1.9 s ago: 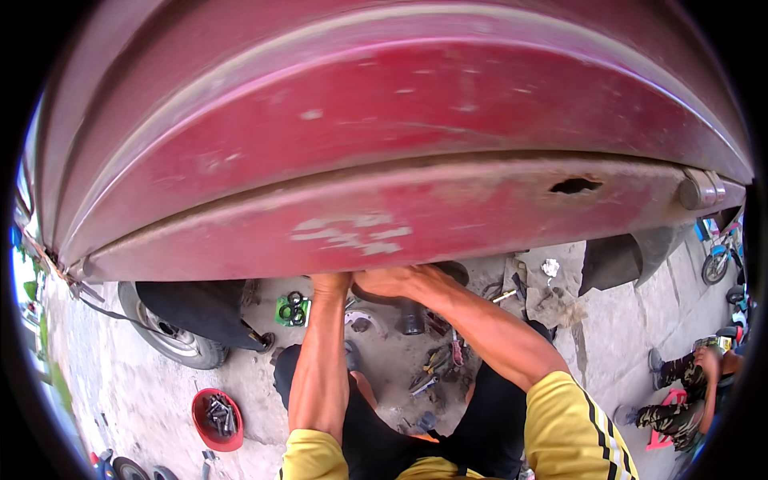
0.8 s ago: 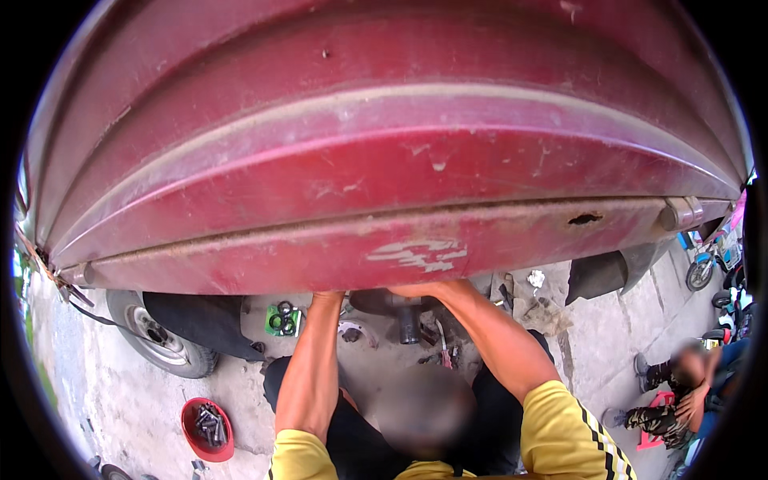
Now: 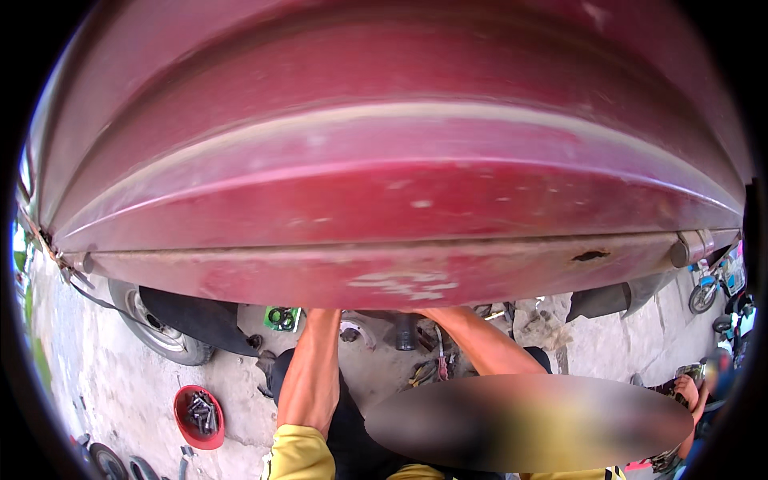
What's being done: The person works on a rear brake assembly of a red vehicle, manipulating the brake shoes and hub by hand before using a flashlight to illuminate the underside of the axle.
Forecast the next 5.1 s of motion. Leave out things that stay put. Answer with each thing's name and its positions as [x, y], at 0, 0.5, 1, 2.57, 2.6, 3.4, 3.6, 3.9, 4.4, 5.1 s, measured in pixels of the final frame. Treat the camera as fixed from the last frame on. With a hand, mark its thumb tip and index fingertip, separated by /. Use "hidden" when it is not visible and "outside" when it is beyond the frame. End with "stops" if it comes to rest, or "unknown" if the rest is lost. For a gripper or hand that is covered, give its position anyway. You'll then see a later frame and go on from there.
left hand: [349, 253]/[344, 242] [374, 241]/[369, 230] [407, 246]/[403, 234] [386, 264]/[390, 267] [385, 263]/[391, 266] [377, 265]/[381, 264] [378, 265]/[382, 263] [381, 267]/[381, 261] [383, 272]/[379, 257] [370, 274]/[378, 265]
right hand: [383, 284]/[388, 269] [394, 275]/[393, 268] [405, 272]/[402, 261] [453, 258]/[455, 255] [451, 260]/[453, 257] [380, 245]/[384, 226] [375, 248]/[378, 232] [377, 248]/[375, 227] [363, 250]/[363, 240] [360, 258]/[367, 247]

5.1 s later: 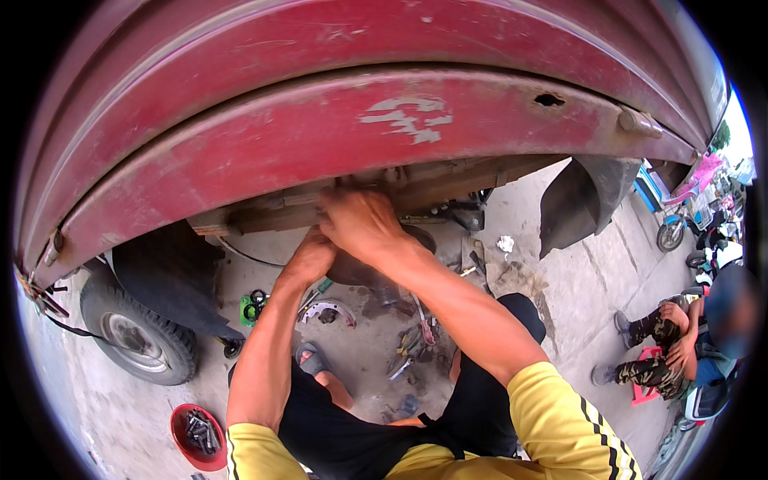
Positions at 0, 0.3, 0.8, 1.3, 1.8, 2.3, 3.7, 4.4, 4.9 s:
metal wrench: hidden hidden [379, 217] [415, 220] [383, 214] hidden hidden hidden [411, 219]
left hand: [342, 237]/[347, 228] [348, 232]/[351, 222] [356, 231]/[354, 239] [354, 230]/[351, 240] [353, 227]/[360, 228] [351, 236]/[350, 227] [348, 233]/[355, 232] [355, 237]/[358, 238] [349, 231]/[349, 243]
right hand: [329, 218]/[335, 206] [325, 215]/[330, 200] [383, 197]/[389, 187] [418, 216]/[413, 216] [394, 197]/[401, 183] [324, 216]/[315, 199] [366, 195]/[372, 185] [362, 196]/[364, 187] [420, 213]/[412, 216]

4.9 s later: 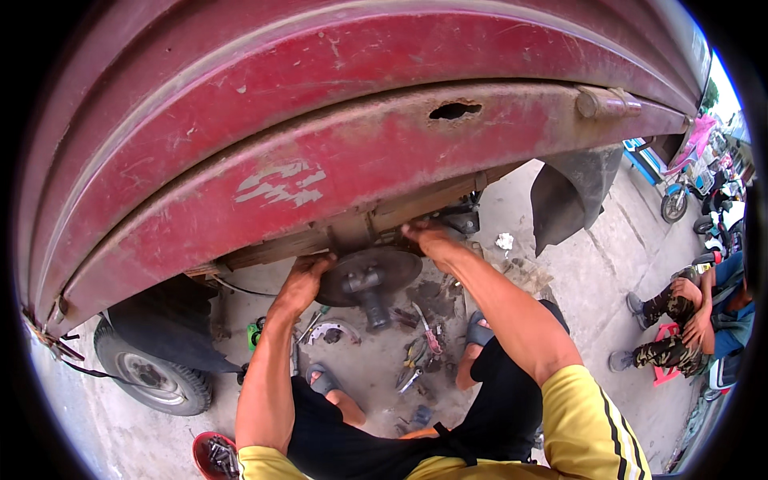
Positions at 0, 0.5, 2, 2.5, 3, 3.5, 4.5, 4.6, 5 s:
metal wrench: [395, 234] [364, 238] hidden [384, 236] [394, 235] hidden hidden hidden [384, 236]
left hand: [330, 256]/[333, 266] [327, 258]/[333, 258] [330, 260]/[339, 263] [330, 260]/[337, 263] [335, 254]/[338, 262] [329, 258]/[335, 261] [325, 248]/[326, 249] [325, 249]/[328, 253] [326, 259]/[330, 258]
right hand: [402, 226]/[396, 230] [373, 217]/[378, 209] [313, 230]/[315, 215] [394, 218]/[394, 215] [402, 223]/[398, 226] [336, 220]/[337, 207] [310, 242]/[310, 228] [312, 239]/[311, 225] [397, 226]/[395, 222]

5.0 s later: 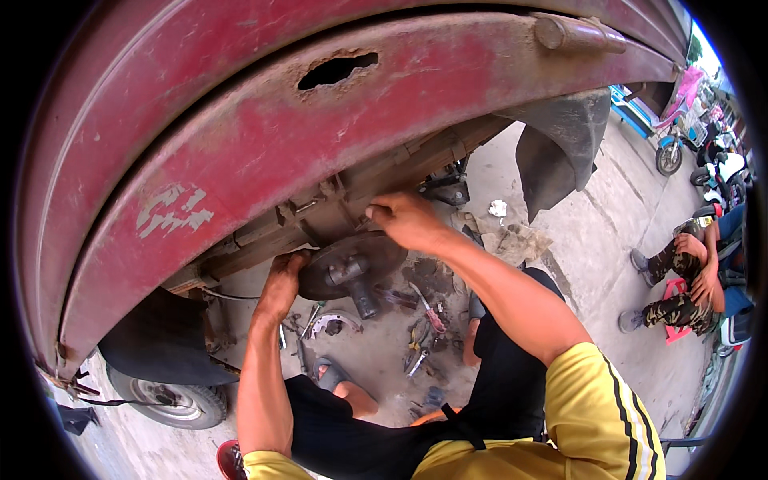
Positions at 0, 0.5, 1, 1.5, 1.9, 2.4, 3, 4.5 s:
left hand: [303, 256]/[309, 254] [301, 253]/[305, 252] [310, 250]/[315, 253] [316, 248]/[323, 247] [322, 245]/[330, 246] [329, 239]/[334, 242] [323, 240]/[327, 239] [320, 238]/[325, 238]
right hand: [370, 211]/[369, 207] [375, 220]/[372, 222] [360, 199]/[364, 194] [291, 231]/[293, 216] [290, 228]/[290, 214] [406, 203]/[398, 197] [389, 196]/[385, 193] [297, 227]/[293, 210]

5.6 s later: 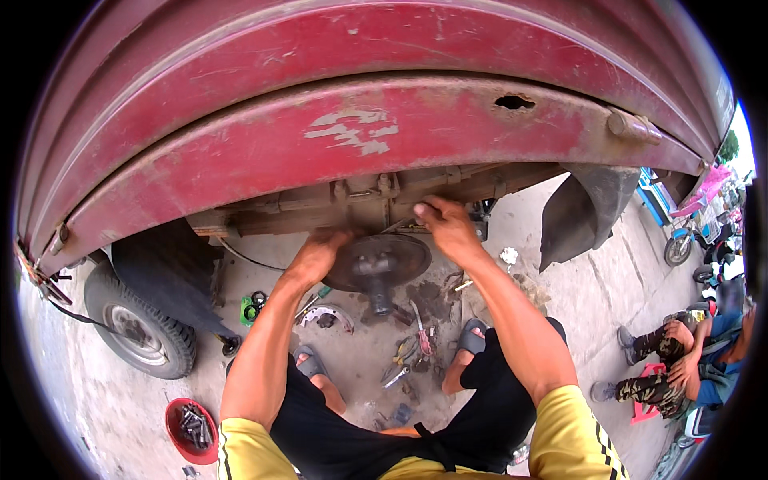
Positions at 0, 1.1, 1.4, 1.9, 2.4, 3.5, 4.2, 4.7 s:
left hand: [347, 235]/[355, 236] [344, 237]/[346, 235] [345, 243]/[348, 247] [345, 238]/[348, 244] [341, 240]/[347, 242] [345, 229]/[341, 219] [339, 226]/[338, 234] [342, 236]/[343, 237]
right hand: [416, 208]/[418, 208] [335, 209]/[339, 199] [413, 216]/[413, 212] [425, 217]/[419, 221] [363, 212]/[365, 199] [323, 228]/[313, 210] [344, 207]/[343, 193] [413, 229]/[406, 231]

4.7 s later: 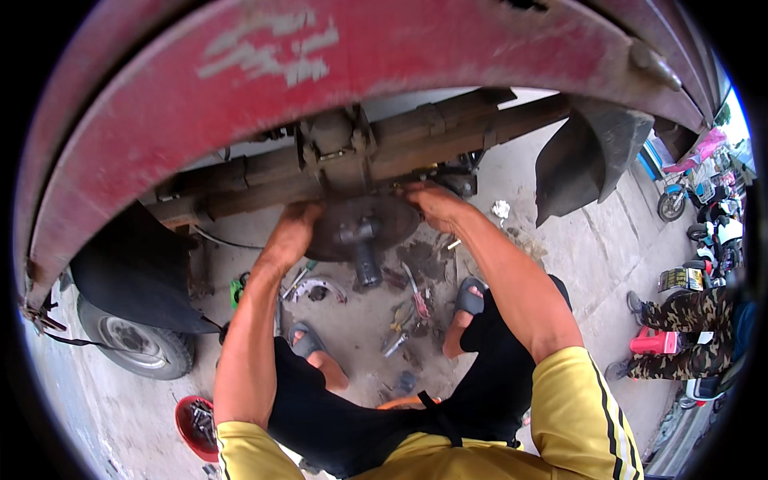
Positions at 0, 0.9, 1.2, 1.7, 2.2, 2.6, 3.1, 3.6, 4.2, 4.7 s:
metal wrench: [391, 188] hidden hidden hidden [365, 191] [387, 191] [387, 186] hidden hidden [373, 187]
left hand: [319, 206]/[322, 206] [316, 211]/[327, 214] [317, 204]/[324, 207] [315, 205]/[321, 206] [323, 213]/[331, 212] [322, 207]/[325, 209] [321, 206]/[326, 211] [317, 211]/[325, 208] [319, 202]/[315, 192] [318, 210]/[322, 210]
right hand: [398, 189]/[390, 192] [317, 183]/[317, 170] [303, 191]/[294, 176] [299, 183]/[296, 171] [376, 173]/[377, 167] [398, 188]/[391, 190] [399, 171]/[395, 175] [357, 171]/[360, 162] [302, 189]/[298, 172] [379, 172]/[382, 170]

